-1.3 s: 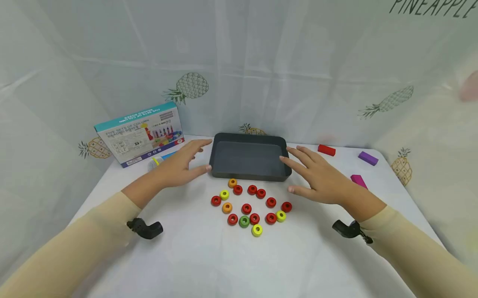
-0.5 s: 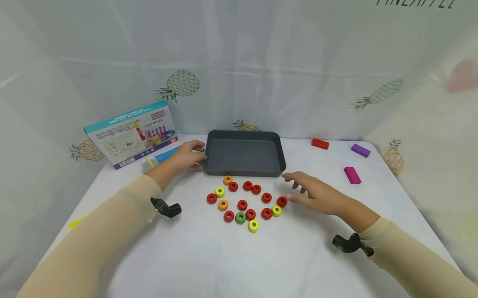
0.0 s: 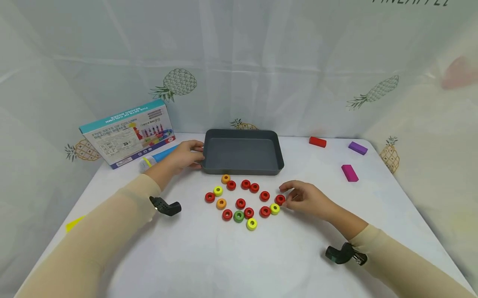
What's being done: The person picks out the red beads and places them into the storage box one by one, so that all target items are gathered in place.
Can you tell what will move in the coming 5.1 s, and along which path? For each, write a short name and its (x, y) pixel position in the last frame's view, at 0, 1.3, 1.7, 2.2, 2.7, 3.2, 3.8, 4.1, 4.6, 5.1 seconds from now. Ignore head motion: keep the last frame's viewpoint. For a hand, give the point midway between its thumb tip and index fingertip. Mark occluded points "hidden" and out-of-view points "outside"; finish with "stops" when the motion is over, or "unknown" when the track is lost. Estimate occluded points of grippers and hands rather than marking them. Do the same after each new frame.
red bead: (280, 199) (274, 152) (257, 148) (254, 151) stops
red bead: (264, 196) (264, 196) (264, 196) (264, 196) (264, 196) (264, 196) (264, 196) (264, 196) (264, 194) (264, 162)
right hand: (284, 200) (274, 156) (258, 149) (254, 154) (256, 148) (261, 153) (269, 189) (265, 197) (264, 197) (264, 165)

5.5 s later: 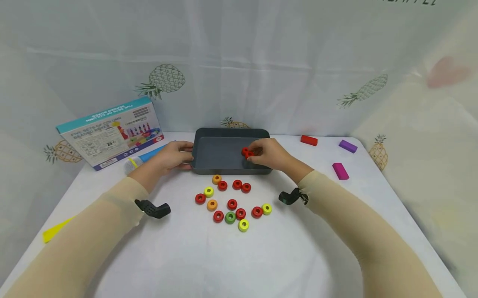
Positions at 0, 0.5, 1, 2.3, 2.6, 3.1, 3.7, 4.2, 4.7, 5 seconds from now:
red bead: (257, 212) (257, 212) (257, 212) (257, 212) (257, 211) (251, 168) (238, 157) (235, 161) stops
right hand: (248, 157) (246, 161) (249, 156) (254, 215) (253, 217) (249, 172) (235, 161) (233, 162) (240, 156) (247, 173)

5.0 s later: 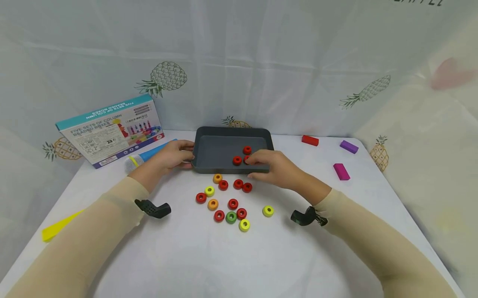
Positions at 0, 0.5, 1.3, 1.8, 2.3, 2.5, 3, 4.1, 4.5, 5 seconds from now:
red bead: (247, 188) (247, 188) (249, 161) (236, 145) (231, 147) stops
red bead: (238, 184) (238, 184) (238, 184) (238, 184) (238, 184) (238, 184) (238, 184) (240, 179) (234, 154) (225, 157)
right hand: (248, 173) (247, 192) (248, 163) (234, 148) (229, 149) (232, 145) (242, 162) (239, 183) (233, 157) (224, 158)

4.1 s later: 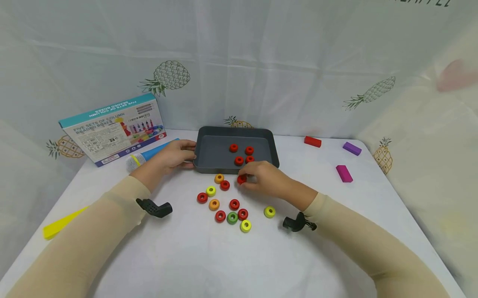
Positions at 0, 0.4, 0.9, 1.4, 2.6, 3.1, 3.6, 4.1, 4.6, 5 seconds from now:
red bead: (241, 179) (236, 155) (226, 157) stops
red bead: (243, 214) (243, 214) (243, 214) (243, 214) (243, 214) (244, 212) (246, 175) (243, 143) (239, 148) (238, 149)
right hand: (240, 183) (234, 157) (226, 158) (225, 156) (239, 219) (240, 217) (244, 179) (241, 144) (238, 149) (236, 151)

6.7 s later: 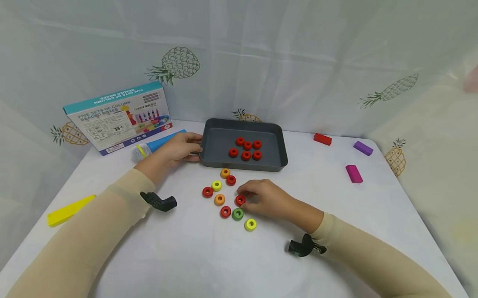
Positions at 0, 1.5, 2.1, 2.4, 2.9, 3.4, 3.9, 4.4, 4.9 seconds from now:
red bead: (240, 200) (233, 141) (227, 140) stops
red bead: (231, 180) (231, 180) (231, 180) (231, 180) (231, 180) (231, 180) (231, 180) (232, 175) (223, 146)
right hand: (240, 203) (233, 142) (225, 140) (226, 141) (229, 137) (232, 169) (229, 183) (230, 178) (221, 149)

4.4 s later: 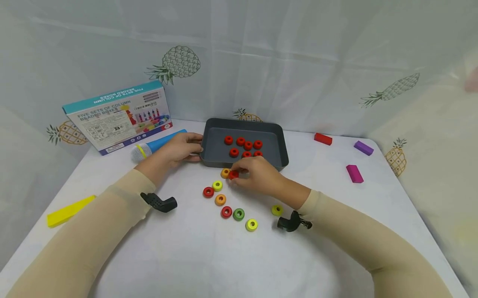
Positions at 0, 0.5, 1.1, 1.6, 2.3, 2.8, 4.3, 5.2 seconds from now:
red bead: (233, 175) (224, 146) (220, 149) stops
red bead: (226, 212) (226, 212) (226, 212) (226, 212) (226, 212) (226, 212) (250, 134) (251, 133)
right hand: (232, 178) (222, 149) (219, 152) (222, 148) (227, 205) (223, 218) (249, 134) (219, 160)

